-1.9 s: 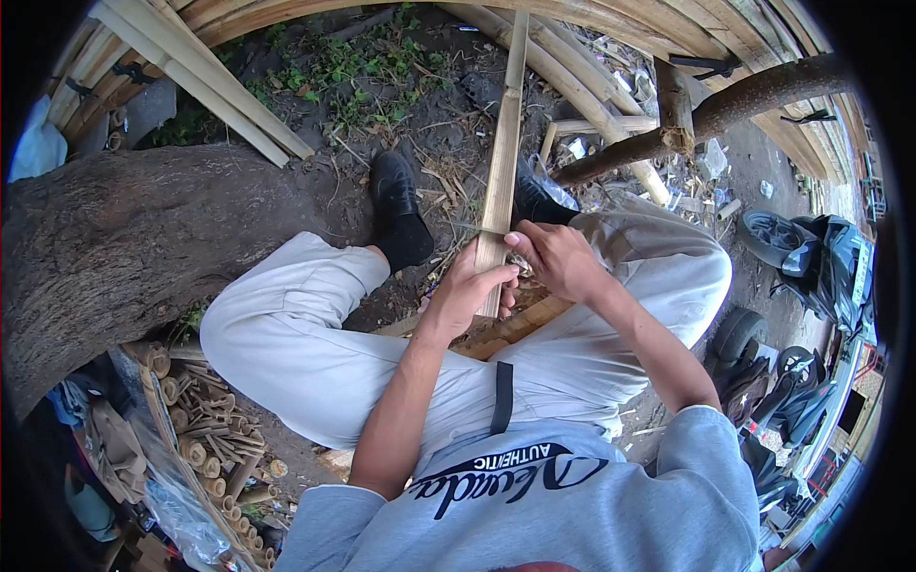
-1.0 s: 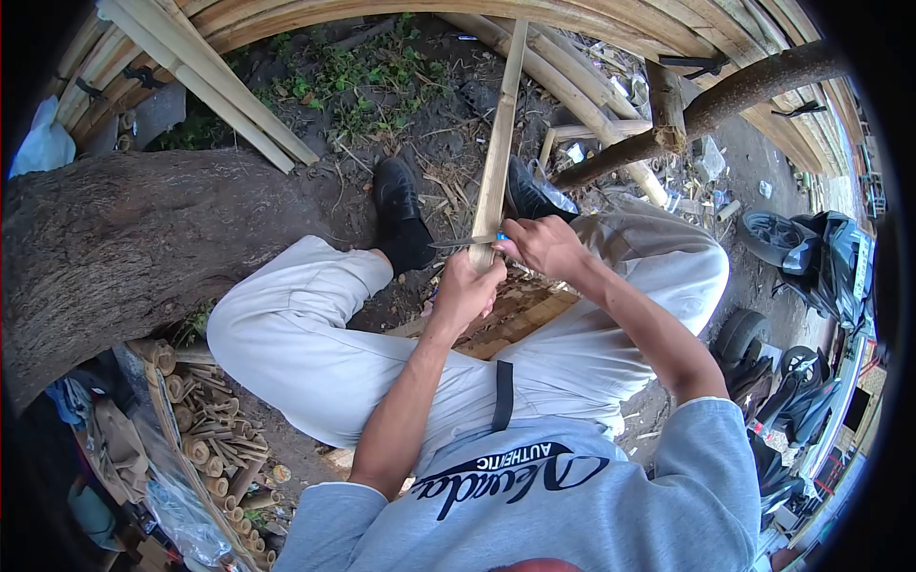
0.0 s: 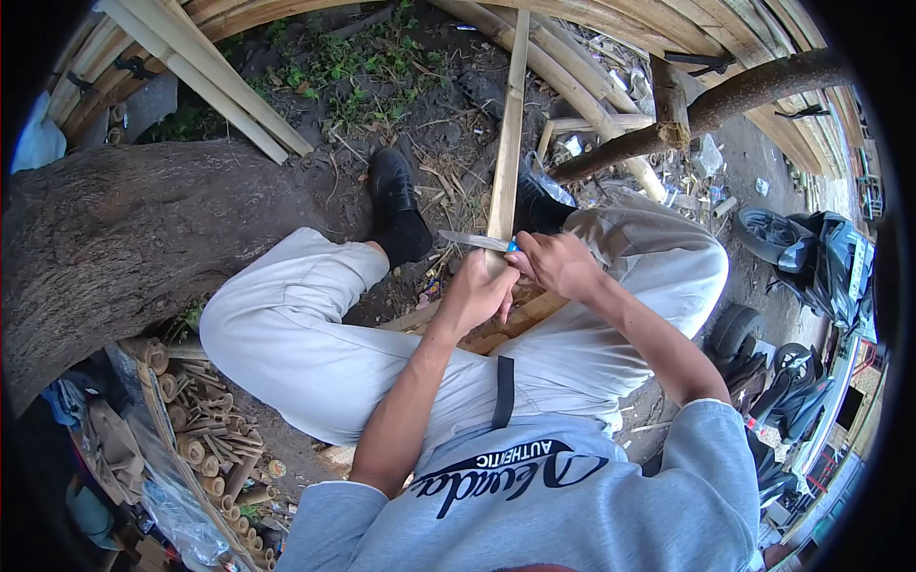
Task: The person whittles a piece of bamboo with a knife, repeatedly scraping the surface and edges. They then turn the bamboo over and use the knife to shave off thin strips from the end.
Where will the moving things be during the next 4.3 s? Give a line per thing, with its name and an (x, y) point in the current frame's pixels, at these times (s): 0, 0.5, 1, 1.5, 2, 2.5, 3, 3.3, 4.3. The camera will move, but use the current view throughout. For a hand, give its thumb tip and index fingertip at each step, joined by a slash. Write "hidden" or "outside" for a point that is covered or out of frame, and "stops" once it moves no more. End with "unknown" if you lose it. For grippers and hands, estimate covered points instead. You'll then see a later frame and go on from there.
long flat bamboo strip: (507, 157) (502, 151) (505, 155) (503, 158) (505, 155) (508, 144) (521, 151) (539, 148) (539, 161)
knife with blue handle: (505, 246) (526, 172) (518, 219) (498, 251) (498, 251) (498, 233) (557, 145) (556, 161) (566, 135)
left hand: (516, 276)/(517, 275) (510, 259)/(511, 257) (512, 262)/(511, 268) (508, 256)/(512, 269) (505, 265)/(510, 276) (505, 245)/(514, 255) (523, 242)/(529, 250) (544, 236)/(552, 248) (368, 122)/(364, 114)
right hand: (511, 258)/(531, 251) (524, 182)/(538, 185) (523, 227)/(544, 229) (511, 258)/(524, 263) (503, 260)/(525, 254) (502, 244)/(524, 233) (551, 146)/(566, 163) (544, 160)/(556, 202) (548, 134)/(542, 184)

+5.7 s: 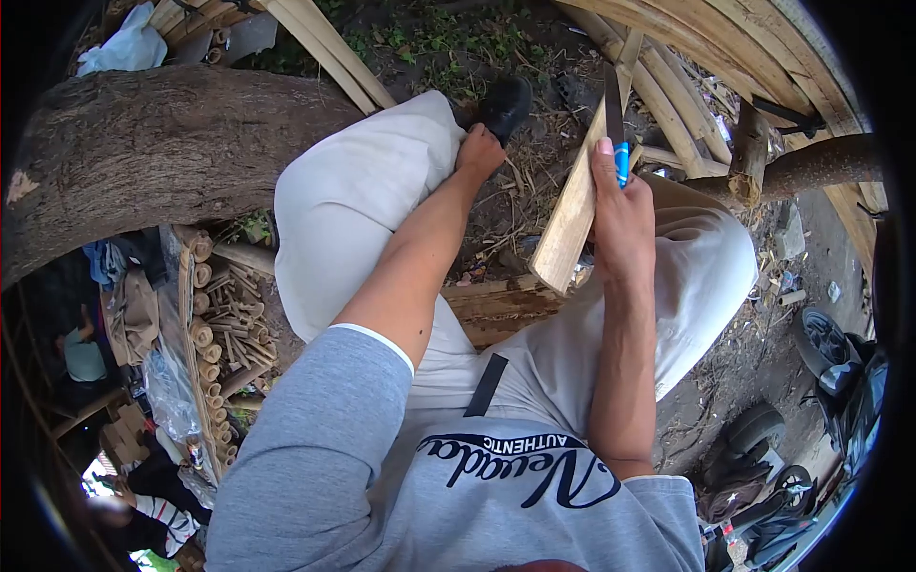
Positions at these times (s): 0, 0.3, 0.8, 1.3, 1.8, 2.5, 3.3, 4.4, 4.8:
long flat bamboo strip: (587, 169) (577, 164) (572, 158) (562, 162) (605, 168) (586, 161) (573, 153) (552, 154) (560, 154)
knife with blue handle: (620, 149) (608, 149) (601, 141) (592, 144) (632, 157) (611, 159) (581, 168) (524, 258) (540, 260)
left hand: (491, 153)/(487, 153) (491, 152)/(486, 152) (527, 133)/(519, 130) (473, 153)/(470, 150) (584, 206)/(579, 206) (604, 172)/(621, 182) (536, 227)/(556, 244) (527, 267)/(532, 285) (531, 270)/(526, 288)
right hand: (606, 142)/(585, 190) (592, 144)/(576, 193) (586, 138)/(568, 187) (573, 137)/(554, 177) (618, 153)/(594, 190) (594, 155)/(579, 189) (568, 163)/(580, 192) (536, 265)/(551, 276) (538, 271)/(567, 271)

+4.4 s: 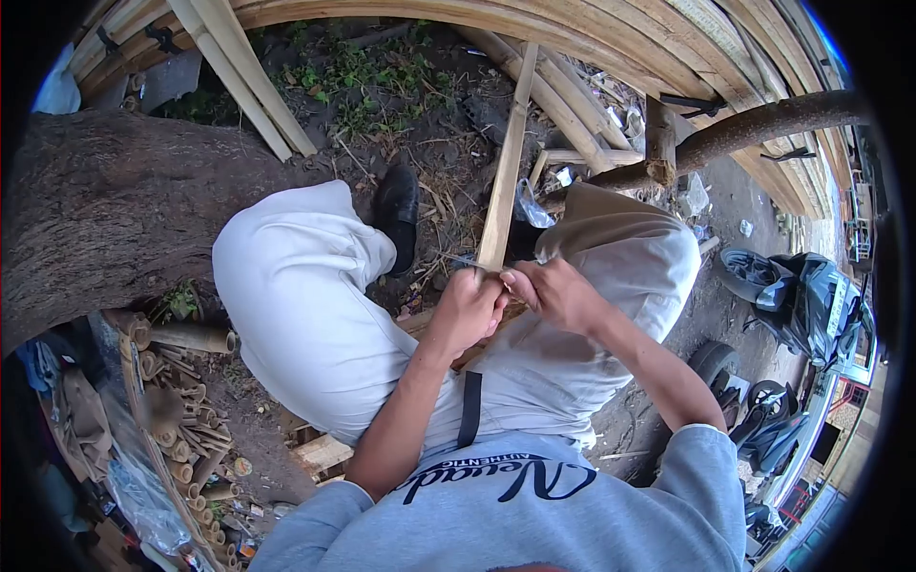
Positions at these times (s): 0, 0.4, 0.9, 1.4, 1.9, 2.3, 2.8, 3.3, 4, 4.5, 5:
long flat bamboo strip: (505, 174) (511, 173) (518, 173) (520, 178) (519, 179) (518, 176) (524, 170) (522, 167) (510, 163) stops
knife with blue handle: (495, 273) (506, 272) (512, 258) (533, 199) (527, 222) (513, 267) (504, 254) (502, 242) (502, 251) (505, 255) (510, 257)
left hand: (501, 280)/(508, 295) (504, 282)/(504, 299) (508, 270)/(519, 289) (515, 269)/(530, 278) (521, 275)/(532, 289) (521, 274)/(525, 294) (509, 258)/(513, 283) (506, 255)/(515, 267) (509, 262)/(514, 280) (508, 256)/(514, 287) (509, 258)/(519, 274)
right hand: (510, 276)/(521, 283) (508, 281)/(531, 276) (513, 268)/(536, 269) (541, 208)/(552, 219) (530, 231)/(555, 241) (516, 273)/(537, 278) (505, 262)/(529, 259) (505, 251)/(528, 244) (505, 261)/(529, 262) (507, 265)/(533, 263) (517, 259)/(535, 266)

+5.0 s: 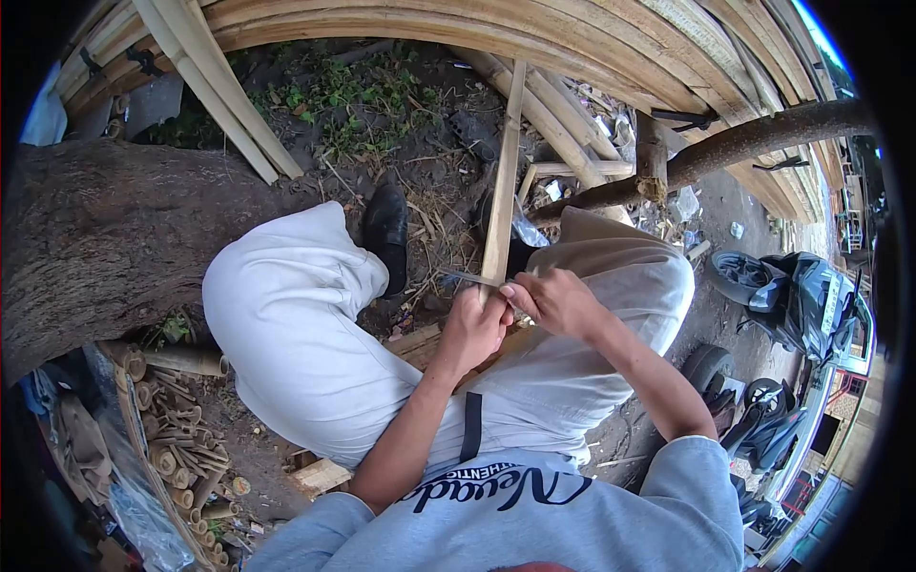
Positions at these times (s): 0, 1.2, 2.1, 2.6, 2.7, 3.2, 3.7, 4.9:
long flat bamboo strip: (504, 186) (501, 196) (500, 179) (492, 184) (491, 182) (474, 194) (497, 198) (503, 191)
knife with blue handle: (499, 286) (531, 222) (502, 250) (504, 239) (512, 223) (478, 278) (507, 267) (517, 202)
left hand: (499, 288)/(509, 302) (506, 293)/(517, 304) (494, 279)/(508, 288) (487, 289)/(500, 295) (488, 289)/(502, 296) (471, 297)/(489, 308) (497, 303)/(507, 317) (499, 292)/(505, 305)
right hand: (507, 289)/(525, 293) (535, 226)/(556, 237) (505, 255)/(524, 267) (506, 247)/(534, 252) (514, 232)/(538, 241) (478, 286)/(504, 290) (510, 272)/(536, 277) (522, 212)/(542, 219)

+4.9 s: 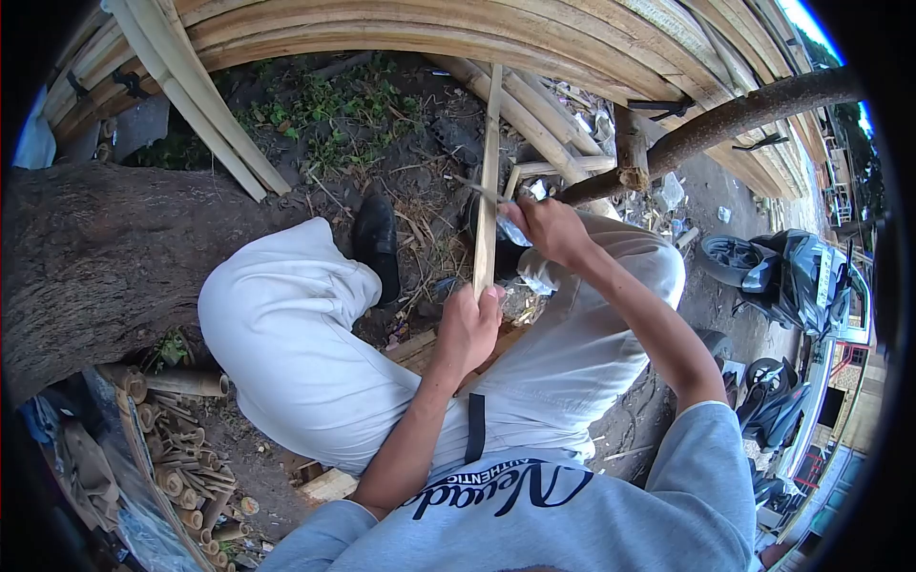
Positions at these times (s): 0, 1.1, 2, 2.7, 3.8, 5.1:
knife with blue handle: (502, 202) (506, 278) (494, 242) (540, 166) (521, 227) (527, 208)
left hand: (491, 290)/(498, 303) (470, 269)/(504, 291) (463, 271)/(491, 291) (469, 276)/(495, 291) (470, 279)/(506, 301) (454, 270)/(502, 302)
right hand: (508, 210)/(528, 217) (507, 287)/(526, 290) (496, 246)/(513, 253) (535, 164)/(539, 180) (521, 242)/(536, 250) (526, 208)/(541, 217)

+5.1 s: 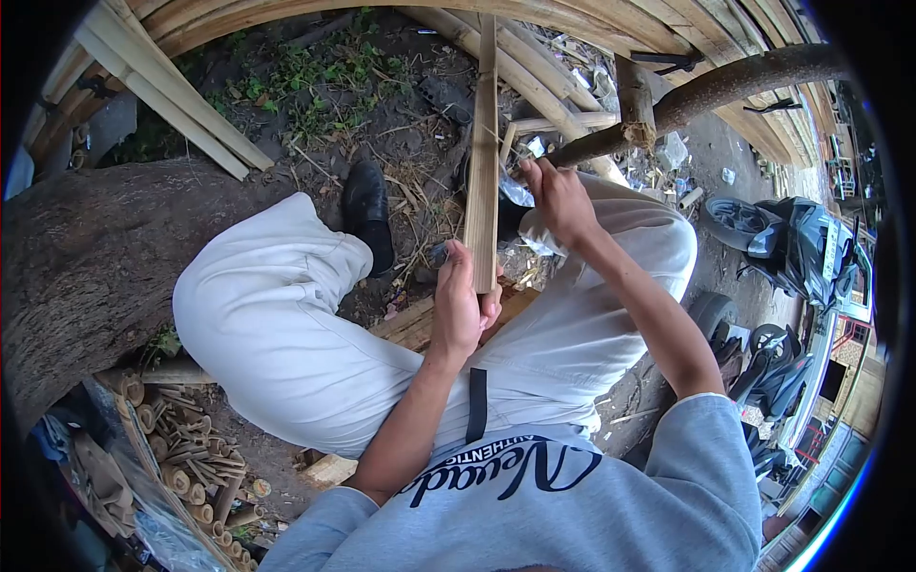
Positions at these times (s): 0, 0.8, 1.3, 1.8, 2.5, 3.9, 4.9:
knife with blue handle: (524, 166) (507, 288) (535, 166) (504, 292) (511, 218) (489, 267) (516, 295)
left hand: (444, 239)/(499, 271) (489, 282)/(477, 261) (475, 254)/(503, 285) (461, 247)/(482, 276) (471, 250)/(490, 282) (463, 255)/(473, 280) (464, 243)/(496, 280)
right hand: (523, 166)/(540, 175) (504, 299)/(530, 294) (530, 179)/(548, 194) (497, 304)/(522, 299) (507, 239)/(527, 243) (491, 269)/(517, 262) (518, 306)/(541, 305)

